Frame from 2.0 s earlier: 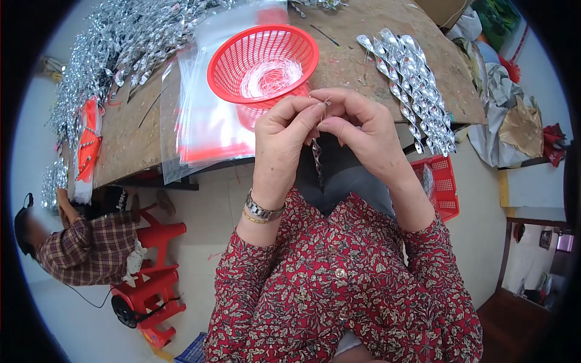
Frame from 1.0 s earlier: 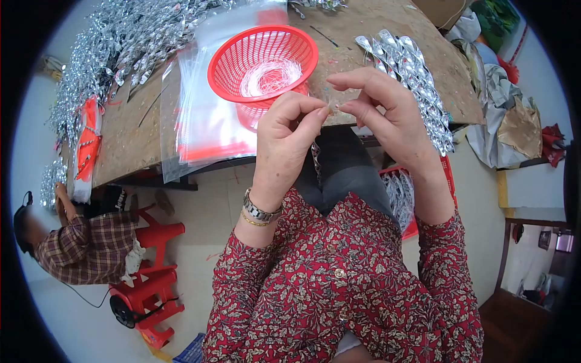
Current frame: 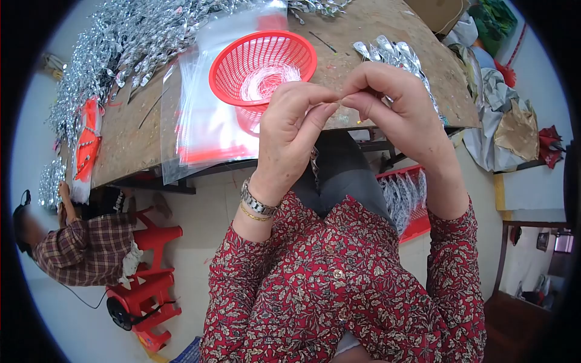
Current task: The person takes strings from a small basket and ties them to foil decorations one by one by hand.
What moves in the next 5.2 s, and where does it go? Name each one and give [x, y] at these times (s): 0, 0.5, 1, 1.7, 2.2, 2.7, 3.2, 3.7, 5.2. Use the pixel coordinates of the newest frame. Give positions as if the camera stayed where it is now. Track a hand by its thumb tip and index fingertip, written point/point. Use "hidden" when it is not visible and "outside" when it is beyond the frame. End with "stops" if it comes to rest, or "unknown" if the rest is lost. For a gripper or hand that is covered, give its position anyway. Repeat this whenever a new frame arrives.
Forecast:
thin white string: [340, 101] [339, 86] [344, 86] [335, 95] [336, 100] [345, 105] [347, 109] [342, 105] [341, 109]
left hand: [331, 109]/[332, 102] [325, 98]/[329, 94] [329, 96]/[334, 96] [334, 102]/[341, 105] [329, 103]/[339, 107] [337, 108]/[345, 115] [340, 113]/[347, 117] [335, 110]/[342, 112] [337, 119]/[339, 118]
right hand: [351, 97]/[352, 94] [367, 74]/[362, 78] [358, 91]/[356, 91] [353, 122]/[350, 116] [354, 113]/[355, 109] [356, 104]/[355, 103] [355, 107]/[353, 102] [362, 111]/[359, 104] [353, 112]/[354, 108]

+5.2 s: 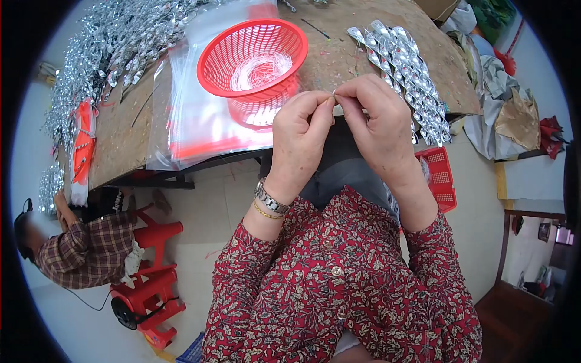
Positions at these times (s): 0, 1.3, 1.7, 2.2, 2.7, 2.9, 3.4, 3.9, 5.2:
twisted silver foil decoration: hidden [316, 168] [317, 168] [312, 159] [326, 153] [331, 149] [321, 160] [320, 154] [368, 121]
thin white string: [333, 94] [334, 95] [340, 96] [359, 85] [373, 81] [376, 77] [381, 84] [377, 83] hidden
left hand: [329, 106]/[332, 105] [329, 99]/[337, 101] [334, 102]/[341, 108] [325, 107]/[331, 113] [348, 106]/[353, 112] [357, 97]/[363, 100] [341, 107]/[347, 113] [330, 108]/[335, 115] [356, 51]/[362, 45]
right hand: [346, 97]/[347, 93] [343, 99]/[340, 97] [349, 98]/[345, 95] [404, 58]/[395, 62] [401, 49]/[395, 57] [393, 53]/[389, 61] [429, 46]/[427, 53] [424, 46]/[423, 51] [375, 135]/[374, 138]

